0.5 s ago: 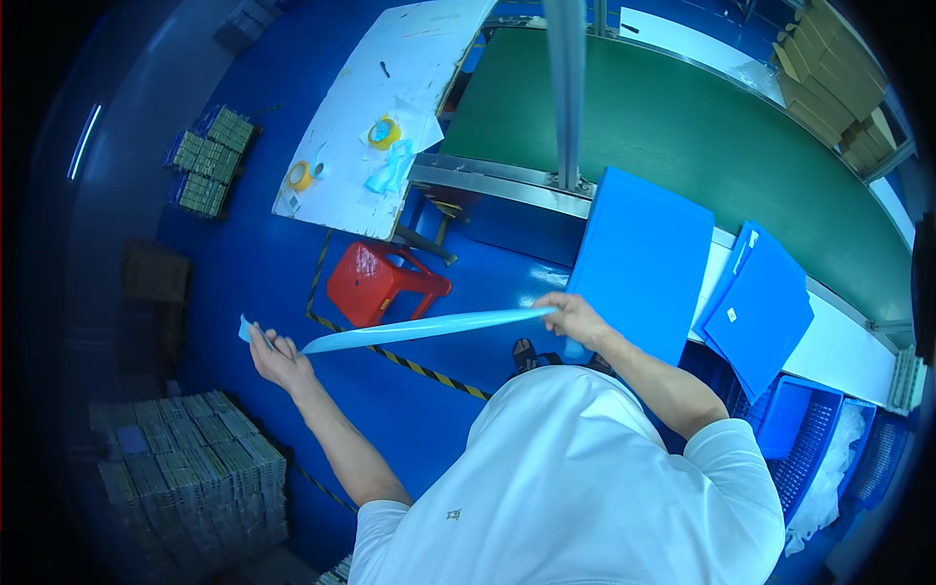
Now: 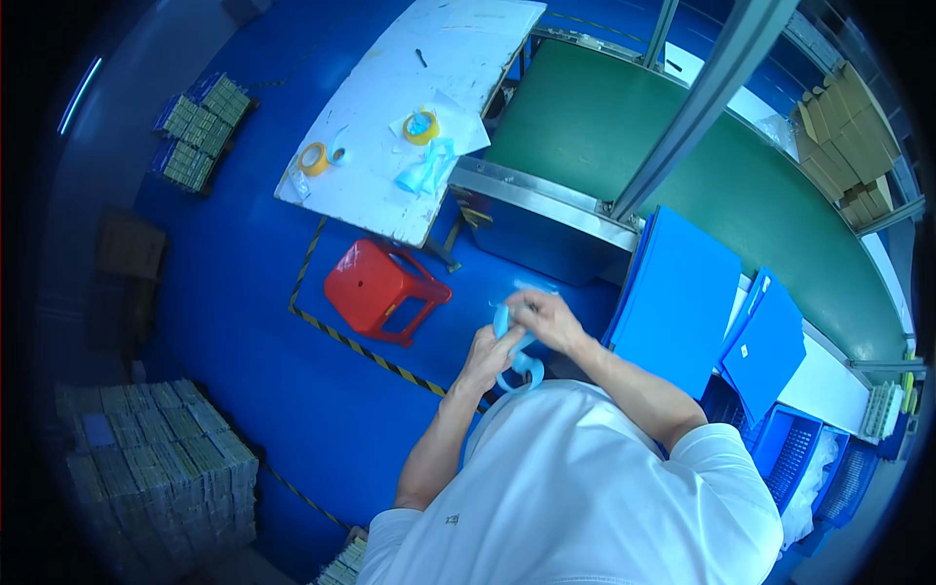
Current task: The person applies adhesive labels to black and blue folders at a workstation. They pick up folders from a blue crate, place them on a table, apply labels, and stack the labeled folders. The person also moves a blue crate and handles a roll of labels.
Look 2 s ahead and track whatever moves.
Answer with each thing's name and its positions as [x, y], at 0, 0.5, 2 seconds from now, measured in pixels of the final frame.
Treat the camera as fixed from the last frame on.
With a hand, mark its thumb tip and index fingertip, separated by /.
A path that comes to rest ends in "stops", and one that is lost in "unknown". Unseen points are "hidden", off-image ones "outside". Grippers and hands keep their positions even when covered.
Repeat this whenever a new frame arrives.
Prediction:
light blue label backing strip: [515, 354] [466, 242] [409, 164]
left hand: [522, 325]/[523, 330] [448, 229]/[454, 244] [548, 250]/[551, 221]
right hand: [517, 309]/[509, 303] [506, 266]/[499, 271] [537, 361]/[534, 363]

